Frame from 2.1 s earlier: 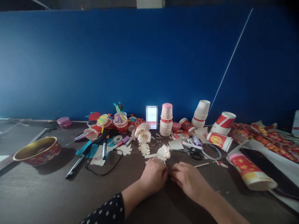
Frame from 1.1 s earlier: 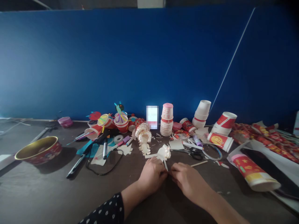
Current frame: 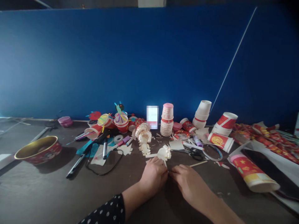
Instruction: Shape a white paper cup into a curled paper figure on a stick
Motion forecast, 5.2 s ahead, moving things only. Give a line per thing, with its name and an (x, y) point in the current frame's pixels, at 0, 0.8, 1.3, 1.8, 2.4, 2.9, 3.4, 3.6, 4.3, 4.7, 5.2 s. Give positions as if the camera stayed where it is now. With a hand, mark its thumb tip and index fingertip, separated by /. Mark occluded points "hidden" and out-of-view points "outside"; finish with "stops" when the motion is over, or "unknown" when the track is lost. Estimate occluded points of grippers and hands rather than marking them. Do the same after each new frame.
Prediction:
white curled paper cup figure: (164, 154) (164, 153) (164, 153) (165, 154) (165, 155) (166, 156) (166, 157) (167, 157) (167, 159) (167, 158) (165, 157)
thin wooden stick: (185, 168) (186, 166) (185, 165) (186, 164) (190, 173) (190, 176) (190, 176) (190, 176) (191, 180) (192, 181) (190, 176)
left hand: (166, 171)/(165, 176) (164, 174)/(165, 172) (164, 172)/(165, 173) (166, 173)/(167, 173) (167, 174)/(167, 175) (165, 174)/(167, 175) (166, 175)/(167, 178) (165, 175)/(166, 178) (166, 178)/(167, 181) (166, 178)/(167, 180) (166, 175)/(168, 176)
right hand: (175, 176)/(170, 181) (176, 175)/(168, 177) (174, 174)/(168, 176) (177, 169)/(172, 172) (176, 170)/(173, 176) (174, 173)/(170, 175) (176, 176)/(168, 176) (175, 175)/(165, 176) (176, 177)/(168, 176) (175, 175)/(169, 178) (177, 172)/(170, 174)

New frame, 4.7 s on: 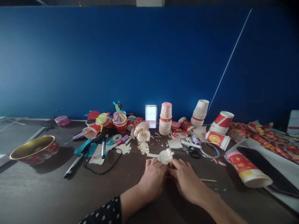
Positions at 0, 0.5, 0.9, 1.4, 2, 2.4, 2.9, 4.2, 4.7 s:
thin wooden stick: (189, 179) (188, 173) (186, 169) stops
left hand: (164, 176)/(165, 178) (165, 173)/(167, 174) (165, 170)/(166, 174) (164, 173)/(168, 175) (164, 172)/(166, 175) (165, 172)/(165, 176) (165, 172)/(165, 176) (164, 171)/(164, 173) (162, 171)/(163, 172)
right hand: (173, 173)/(167, 176) (175, 170)/(168, 172) (179, 174)/(170, 178) (174, 174)/(170, 180) (176, 176)/(172, 181) (175, 177)/(171, 183) (175, 176)/(170, 181) (177, 174)/(168, 178) (175, 173)/(168, 177)

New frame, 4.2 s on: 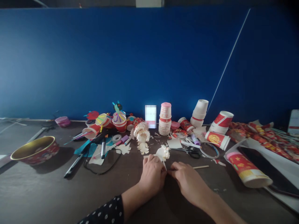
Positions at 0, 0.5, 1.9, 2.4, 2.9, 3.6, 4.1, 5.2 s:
thin wooden stick: (185, 169) (185, 168) (184, 166) (183, 164) (182, 164) stops
left hand: (164, 171)/(164, 173) (161, 171)/(163, 172) (164, 167)/(164, 172) (164, 166)/(164, 172) (159, 170)/(162, 169) (164, 167)/(165, 170) (164, 165)/(163, 170) (162, 165)/(163, 166)
right hand: (176, 175)/(168, 178) (175, 173)/(168, 177) (176, 171)/(166, 170) (181, 170)/(173, 173) (179, 170)/(172, 172) (179, 168)/(170, 165) (182, 172)/(170, 164) (180, 169)/(170, 163)

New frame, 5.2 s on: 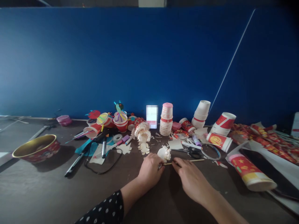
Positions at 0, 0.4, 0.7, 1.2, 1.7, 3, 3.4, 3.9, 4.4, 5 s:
thin wooden stick: (183, 162) (183, 161) (183, 161) (183, 160) (183, 159) (182, 160) (182, 159) (182, 159) (183, 159) (191, 162)
right hand: (181, 170)/(171, 164) (180, 168)/(171, 165) (179, 168)/(171, 164) (177, 166)/(171, 160) (177, 166)/(170, 160) (181, 169)/(170, 161) (180, 169)/(170, 161) (177, 166)/(169, 162) (173, 159)/(170, 162) (182, 160)/(180, 165)

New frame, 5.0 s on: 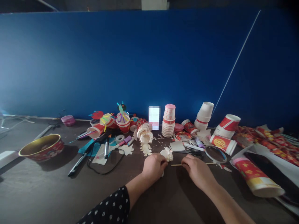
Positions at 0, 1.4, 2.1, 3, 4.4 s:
thin wooden stick: (194, 164) (186, 166) (186, 166) (186, 166) (188, 168)
left hand: (166, 163)/(166, 164) (164, 163)/(166, 165) (165, 162)/(166, 164) (164, 162)/(165, 163) (167, 172)/(164, 173)
right hand: (184, 163)/(182, 168) (170, 161)/(167, 163) (170, 160)/(167, 164) (170, 161)/(166, 164) (178, 167)/(176, 171)

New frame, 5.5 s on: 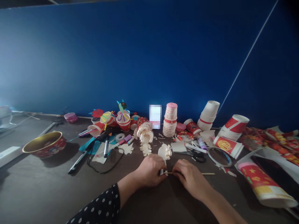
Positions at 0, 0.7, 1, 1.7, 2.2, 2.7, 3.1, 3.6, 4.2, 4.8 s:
right hand: (177, 172)/(174, 176) (176, 171)/(173, 177) (176, 171)/(173, 178) (171, 172)/(168, 176) (171, 175)/(167, 177) (171, 176)/(168, 179) (172, 174)/(169, 178) (173, 174)/(169, 178) stops

